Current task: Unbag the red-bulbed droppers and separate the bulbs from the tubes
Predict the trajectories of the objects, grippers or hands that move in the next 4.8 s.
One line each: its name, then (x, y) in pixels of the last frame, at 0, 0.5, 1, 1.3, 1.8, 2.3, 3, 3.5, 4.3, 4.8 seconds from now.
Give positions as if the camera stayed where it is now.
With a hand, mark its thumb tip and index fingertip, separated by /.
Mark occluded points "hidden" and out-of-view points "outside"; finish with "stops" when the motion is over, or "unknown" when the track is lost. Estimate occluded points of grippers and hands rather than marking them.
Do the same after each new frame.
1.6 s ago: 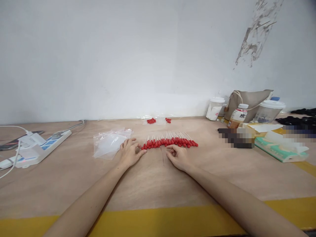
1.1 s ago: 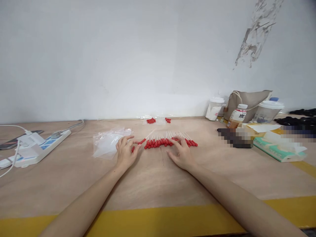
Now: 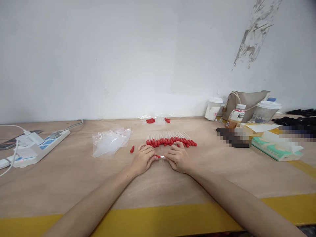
red rubber bulb: (157, 157) (157, 158) (157, 159) (149, 153) (125, 143) (129, 148) hidden hidden (129, 148) (129, 148)
clear glass dropper tube: (164, 157) (164, 158) (164, 160) (169, 152) (166, 150) (162, 155) stops
red rubber bulb: hidden hidden hidden hidden (145, 147) (145, 147) (145, 147) (146, 145) (153, 151) (157, 155)
clear glass dropper tube: hidden hidden hidden hidden (148, 138) (148, 138) (148, 138) (148, 138) (163, 148) (165, 155)
left hand: (158, 156)/(157, 158) (156, 157)/(157, 161) (153, 158)/(157, 162) (145, 152)/(149, 152) (125, 145)/(123, 142) (130, 146)/(127, 148) (139, 145)/(139, 141) (150, 144)/(151, 138) (151, 154)/(154, 150) (158, 159)/(161, 152)
right hand: (165, 157)/(164, 158) (166, 159)/(166, 162) (166, 160)/(168, 163) (173, 153)/(170, 154) (172, 152)/(168, 153) (163, 156)/(162, 155) (158, 171)/(154, 161) (163, 169)/(158, 161) (169, 154)/(166, 142) (167, 157)/(164, 156)

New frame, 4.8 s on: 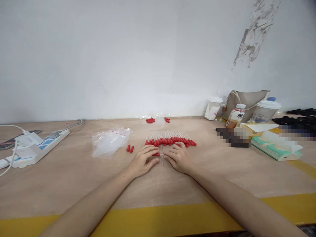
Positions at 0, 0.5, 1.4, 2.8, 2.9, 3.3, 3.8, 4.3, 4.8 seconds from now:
red rubber bulb: (157, 155) (158, 158) (147, 154) (129, 147) stops
clear glass dropper tube: (164, 155) (164, 158) (171, 149) (163, 154) (163, 155) (163, 155) (163, 155) hidden hidden
red rubber bulb: hidden hidden (145, 147) (145, 147) (145, 147) (145, 144) (144, 137) (160, 153) (160, 158)
clear glass dropper tube: hidden hidden (147, 138) (147, 138) (147, 138) (149, 137) (150, 129) (168, 152) (166, 158)
left hand: (157, 159)/(161, 152) (158, 157)/(155, 160) (144, 153)/(145, 155) (136, 146)/(134, 145) (140, 147)/(138, 146) (150, 143)/(148, 143) (142, 139)/(141, 137) (155, 154)/(158, 153) (160, 159)/(159, 160)
right hand: (166, 157)/(163, 156) (166, 159)/(165, 160) (176, 150)/(173, 150) (161, 163)/(163, 154) (162, 162)/(164, 153) (165, 160)/(167, 152) (167, 157)/(169, 142) (168, 155)/(164, 150) (168, 158)/(166, 159)

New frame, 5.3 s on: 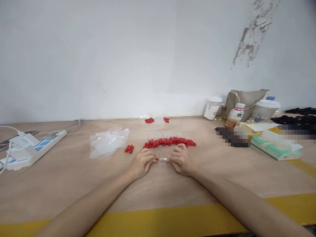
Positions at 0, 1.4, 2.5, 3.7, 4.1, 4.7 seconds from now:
red rubber bulb: (156, 159) (126, 149) hidden hidden hidden hidden
red rubber bulb: hidden (145, 147) (149, 138) (158, 158) (158, 160) (135, 141)
clear glass dropper tube: hidden (147, 139) (156, 131) (165, 158) (165, 160) (171, 147)
left hand: (154, 159)/(155, 162) (127, 142)/(126, 142) (150, 141)/(150, 141) (158, 159)/(156, 161) (157, 159)/(155, 163) (135, 143)/(137, 141)
right hand: (169, 158)/(168, 160) (167, 151)/(167, 149) (171, 150)/(170, 148) (166, 159)/(166, 160) (166, 160)/(166, 162) (177, 150)/(173, 148)

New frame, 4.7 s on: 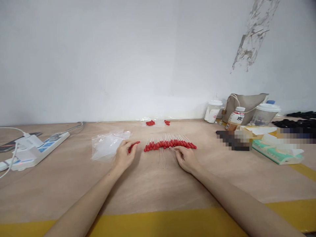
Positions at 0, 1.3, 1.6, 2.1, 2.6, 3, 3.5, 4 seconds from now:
red rubber bulb: (136, 143) (130, 148) (126, 150) stops
clear glass dropper tube: (172, 149) (169, 157) (169, 158) (169, 158) hidden hidden hidden hidden
red rubber bulb: (145, 149) (145, 149) (149, 146) (151, 141) (156, 157) (158, 158) (158, 161) (149, 155)
clear glass dropper tube: (148, 141) (148, 141) (150, 139) (153, 136) (167, 154) (167, 159) (165, 161) (171, 152)
left hand: (136, 146)/(139, 143) (138, 146)/(136, 148) (158, 148)/(154, 145) (153, 142)/(150, 146) (152, 158)/(153, 159) (156, 161)/(160, 154) (159, 162)/(158, 163) (147, 154)/(150, 154)
right hand: (178, 152)/(174, 150) (170, 155)/(171, 152) (170, 155)/(171, 152) (174, 151)/(173, 148) (168, 158)/(165, 150) (167, 160)/(165, 158) (167, 162)/(166, 163) (175, 154)/(173, 154)

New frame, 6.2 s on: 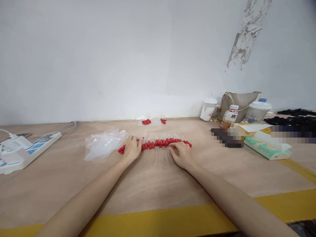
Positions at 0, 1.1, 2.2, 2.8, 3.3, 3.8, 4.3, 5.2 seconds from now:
red rubber bulb: (142, 141) (154, 159) (128, 148) hidden hidden hidden hidden hidden
clear glass dropper tube: (146, 135) (161, 159) (166, 154) (165, 158) hidden hidden hidden hidden
red rubber bulb: hidden hidden (141, 149) (141, 149) (142, 146) (143, 143) (150, 152) (154, 160)
clear glass dropper tube: hidden hidden (144, 140) (144, 140) (145, 139) (147, 137) (163, 148) (161, 160)
left hand: (142, 139)/(140, 143) (156, 159)/(154, 160) (130, 150)/(130, 149) (136, 153)/(135, 149) (151, 143)/(146, 144) (145, 142)/(144, 146) (148, 153)/(146, 157) (155, 161)/(155, 159)
right hand: (171, 148)/(169, 145) (162, 159)/(160, 160) (169, 153)/(168, 152) (167, 153)/(168, 150) (172, 147)/(172, 151) (173, 147)/(172, 150) (168, 154)/(169, 140) (165, 160)/(163, 160)

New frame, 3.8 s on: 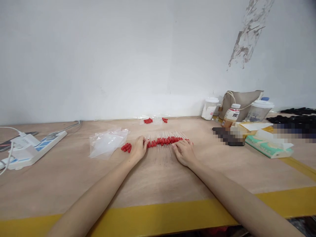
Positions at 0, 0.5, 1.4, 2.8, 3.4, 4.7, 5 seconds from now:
red rubber bulb: (145, 142) (152, 150) (156, 157) hidden (121, 145) stops
clear glass dropper tube: (149, 136) (165, 146) (163, 157) (172, 150) (169, 155) hidden hidden
red-bulbed glass dropper: hidden hidden hidden (145, 143) (145, 143) (163, 154) (163, 154)
left hand: (147, 140)/(146, 144) (150, 151)/(148, 155) (157, 159)/(157, 157) unknown
right hand: (174, 145)/(173, 148) (169, 152)/(171, 138) (167, 157)/(165, 158) (177, 149)/(175, 149) (168, 155)/(170, 152) (169, 154)/(167, 148) (168, 155)/(165, 153)

